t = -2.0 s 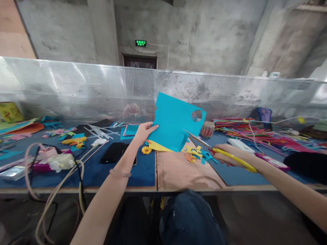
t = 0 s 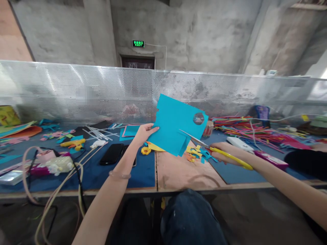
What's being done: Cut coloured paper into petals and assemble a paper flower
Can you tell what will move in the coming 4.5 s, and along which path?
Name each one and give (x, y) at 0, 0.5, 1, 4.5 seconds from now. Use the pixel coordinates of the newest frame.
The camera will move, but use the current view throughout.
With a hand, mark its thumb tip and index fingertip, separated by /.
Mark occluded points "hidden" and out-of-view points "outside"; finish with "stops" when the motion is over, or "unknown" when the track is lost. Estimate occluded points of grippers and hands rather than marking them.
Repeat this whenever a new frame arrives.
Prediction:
blue paper sheet with a round hole: (177, 125) (178, 125) (178, 125) (175, 142)
scissors with yellow and red handles: (212, 148) (211, 149) (211, 149) (221, 160)
left hand: (159, 128)/(161, 126) (159, 128)/(161, 126) (159, 128)/(161, 126) (147, 148)/(145, 145)
right hand: (211, 153)/(212, 156) (212, 153)/(212, 156) (211, 153)/(212, 157) (221, 161)/(232, 165)

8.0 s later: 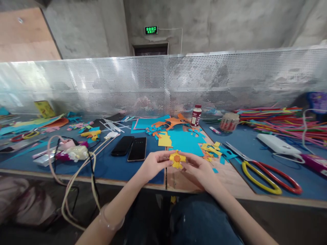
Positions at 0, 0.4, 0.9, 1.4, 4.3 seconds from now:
yellow paper flower: (177, 159) (177, 164) (177, 167) (163, 154) (154, 150)
small blue paper strip: (215, 171) (200, 171) (200, 173) (204, 173) (204, 173)
left hand: (174, 163)/(176, 151) (173, 167)/(176, 157) (174, 169)/(177, 161) (161, 155)/(163, 149) unknown
right hand: (181, 163)/(177, 153) (206, 169)/(200, 165) (210, 173)/(208, 173) (207, 164)/(205, 166) (142, 121)/(142, 123)

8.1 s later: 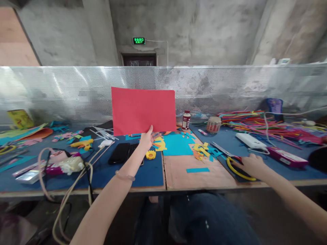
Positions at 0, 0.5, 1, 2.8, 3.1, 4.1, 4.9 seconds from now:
scissors with yellow and red handles: hidden hidden (191, 131) (171, 139) (168, 140) (175, 137) (186, 151)
red paper sheet: (144, 111) (138, 110) (133, 109) (125, 107) (126, 106) (127, 106) (163, 121)
left hand: (153, 125)/(152, 122) (149, 122)/(150, 122) (144, 123)/(145, 122) (139, 121)/(143, 122) (141, 121)/(147, 124) (139, 121)/(145, 125) (158, 132)/(157, 133)

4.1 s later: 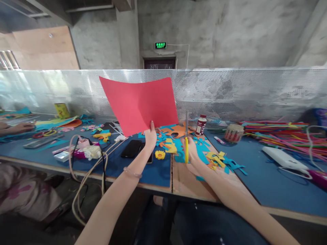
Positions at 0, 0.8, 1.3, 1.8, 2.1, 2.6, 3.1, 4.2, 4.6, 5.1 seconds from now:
scissors with yellow and red handles: (186, 140) (196, 154) stops
red paper sheet: (143, 105) (176, 123) (176, 133) (179, 130) (180, 132) (180, 136) (186, 130) (186, 132) stops
left hand: (153, 121)/(158, 125) (170, 134)/(169, 134) (165, 136)/(171, 137) (165, 133)/(166, 129) (161, 128)/(167, 133) (169, 137)/(169, 136) (172, 136)/(173, 135) (176, 139)/(176, 136) stops

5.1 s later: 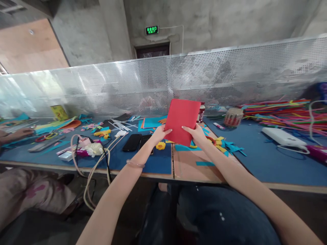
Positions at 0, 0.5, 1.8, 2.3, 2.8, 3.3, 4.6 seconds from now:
red paper sheet: (182, 122) (182, 122) (183, 121) (179, 115) (176, 114) (174, 114) (179, 119)
left hand: (174, 129)/(175, 126) (174, 130)/(176, 127) (173, 129)/(175, 125) (168, 124)/(169, 120) (165, 123)/(166, 119) (164, 123)/(165, 118) (170, 127)/(170, 122)
right hand: (183, 127)/(185, 122) (184, 126)/(186, 121) (184, 126)/(187, 121) (177, 131)/(178, 128) (177, 137)/(177, 135) (180, 137)/(177, 135) (185, 126)/(183, 125)

